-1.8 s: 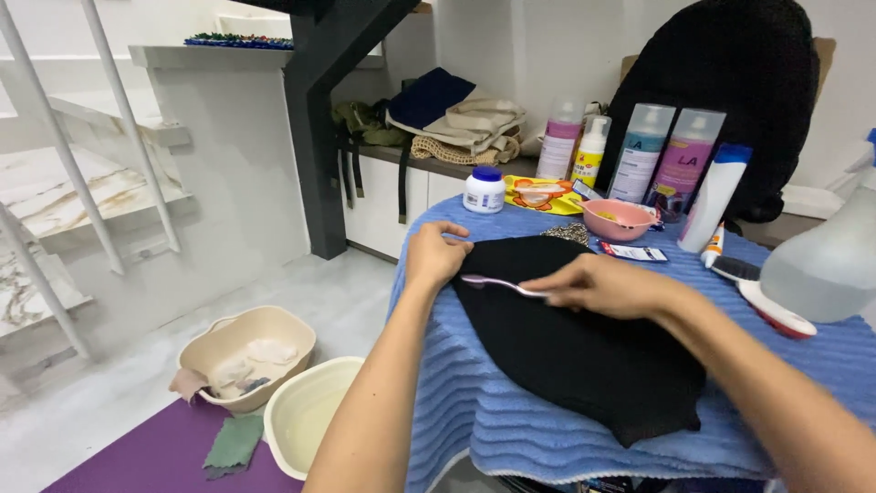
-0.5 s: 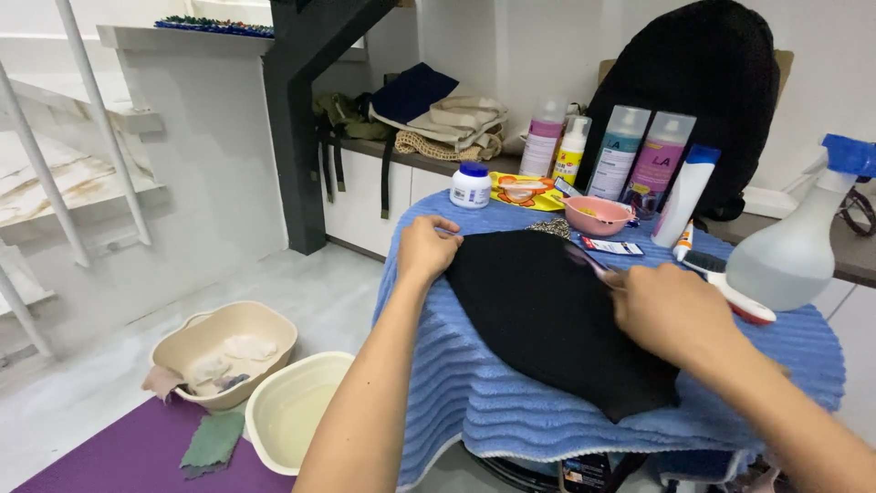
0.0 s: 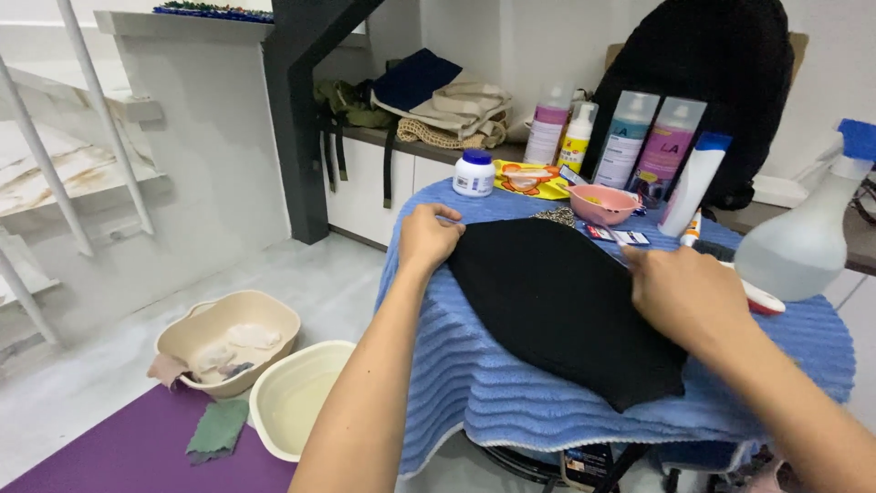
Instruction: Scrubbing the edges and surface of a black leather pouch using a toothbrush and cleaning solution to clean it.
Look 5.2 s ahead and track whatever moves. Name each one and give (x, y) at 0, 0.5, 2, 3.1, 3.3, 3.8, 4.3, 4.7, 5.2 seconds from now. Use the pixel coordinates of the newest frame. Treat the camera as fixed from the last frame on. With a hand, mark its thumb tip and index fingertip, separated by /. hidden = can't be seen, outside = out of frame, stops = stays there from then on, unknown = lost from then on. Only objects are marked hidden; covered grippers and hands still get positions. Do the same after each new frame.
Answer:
purple and white toothbrush: (624, 246) (609, 251) (609, 257) (607, 313) (617, 313) (605, 316) (616, 328) (596, 324) (572, 339)
right hand: (645, 277)/(632, 272) (634, 292)/(622, 282) (637, 298)/(618, 287) (631, 325)/(600, 311) (651, 322)/(609, 311) (626, 326)/(593, 314) (638, 326)/(594, 316) (624, 329)/(579, 313) (602, 348)/(565, 333)

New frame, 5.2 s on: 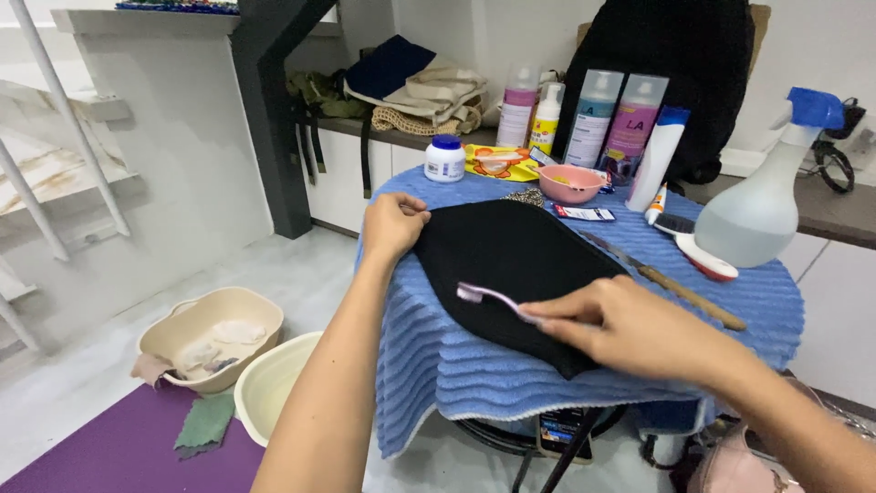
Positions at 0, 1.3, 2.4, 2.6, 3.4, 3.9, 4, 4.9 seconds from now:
purple and white toothbrush: (526, 315) (592, 247) (565, 326) (638, 275) (644, 312) (602, 394) (622, 315) (543, 377)
right hand: (552, 321)/(521, 310) (611, 277)/(589, 259) (602, 343)/(570, 323) (665, 303)/(643, 287) (671, 342)/(651, 329) (647, 393)/(595, 376) (654, 342)/(616, 324) (571, 385)/(532, 356)

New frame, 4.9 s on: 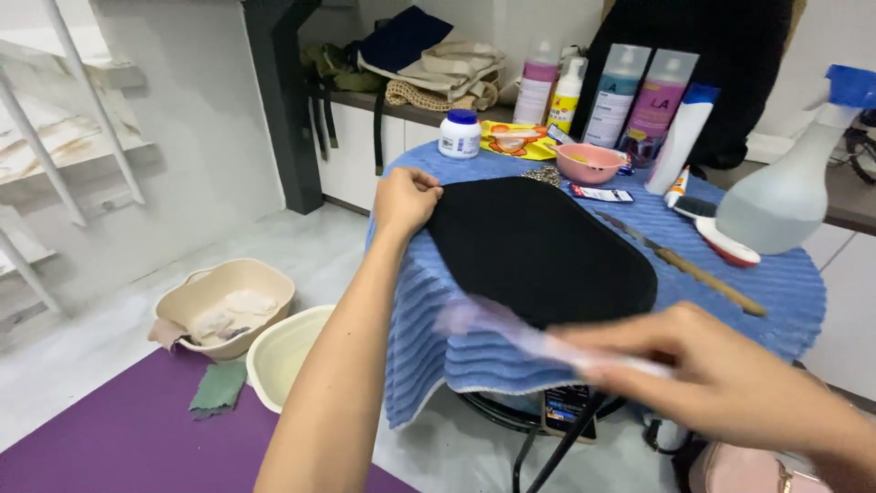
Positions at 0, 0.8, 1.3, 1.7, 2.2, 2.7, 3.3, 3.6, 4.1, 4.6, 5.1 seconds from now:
purple and white toothbrush: (553, 348) (581, 320) (668, 321) (709, 304) (670, 459) (546, 373) (328, 363) (321, 386) (338, 355) (355, 393) (329, 286)
left hand: (436, 189)/(438, 190) (436, 188)/(438, 190) (436, 188)/(440, 190) (436, 189)/(440, 191) (436, 188)/(439, 191) (317, 285)/(328, 277) (225, 408)/(230, 397) (239, 404)/(247, 394) (252, 405)/(257, 392) (258, 404)/(264, 393) (265, 402)/(274, 390)
right hand: (582, 356)/(542, 328) (619, 334)/(573, 306) (696, 342)/(651, 308) (730, 345)/(696, 310) (755, 443)/(693, 395) (582, 413)/(530, 364) (343, 369)/(331, 366) (331, 386)/(333, 388) (357, 380)/(339, 366) (373, 408)/(359, 392) (370, 326)/(344, 288)

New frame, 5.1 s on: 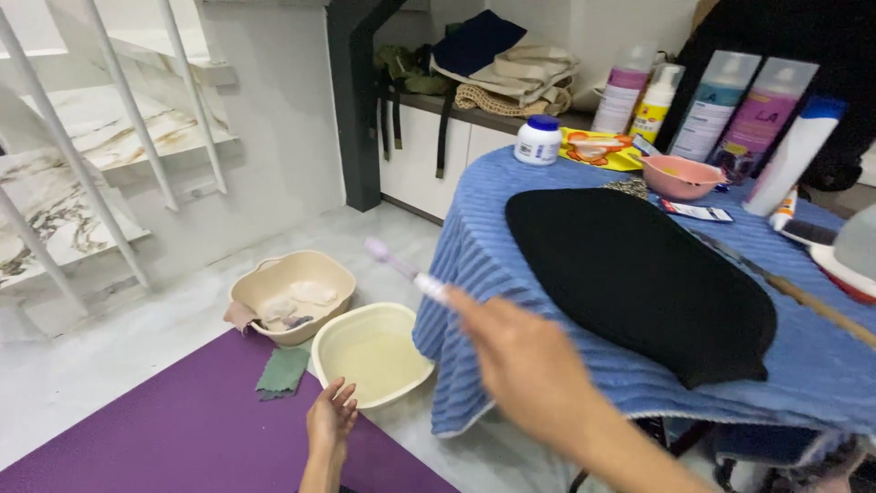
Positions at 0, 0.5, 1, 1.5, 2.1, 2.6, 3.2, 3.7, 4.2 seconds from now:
purple and white toothbrush: (431, 288) (755, 307) (782, 338) (724, 294) (697, 317) (599, 228) (652, 164) (617, 156) (582, 182)
black leather pouch: (637, 278) (637, 278) (630, 277) (628, 276) (671, 271) (674, 273) (547, 202) (590, 187) (583, 195)
left hand: (335, 392)/(342, 381) (410, 253)/(421, 256) (560, 218)/(545, 203) (531, 213)/(527, 195) (541, 337)/(549, 340) (697, 354)/(686, 394) (489, 207)/(448, 202) (517, 196)/(517, 164) (516, 195)/(519, 202)
right hand: (470, 332)/(445, 291) (797, 334)/(764, 307) (822, 354)/(796, 337) (745, 349)/(700, 322) (747, 339)/(690, 311) (629, 234)/(607, 223) (679, 179)/(661, 158) (651, 181)/(627, 159) (623, 185)/(597, 164)

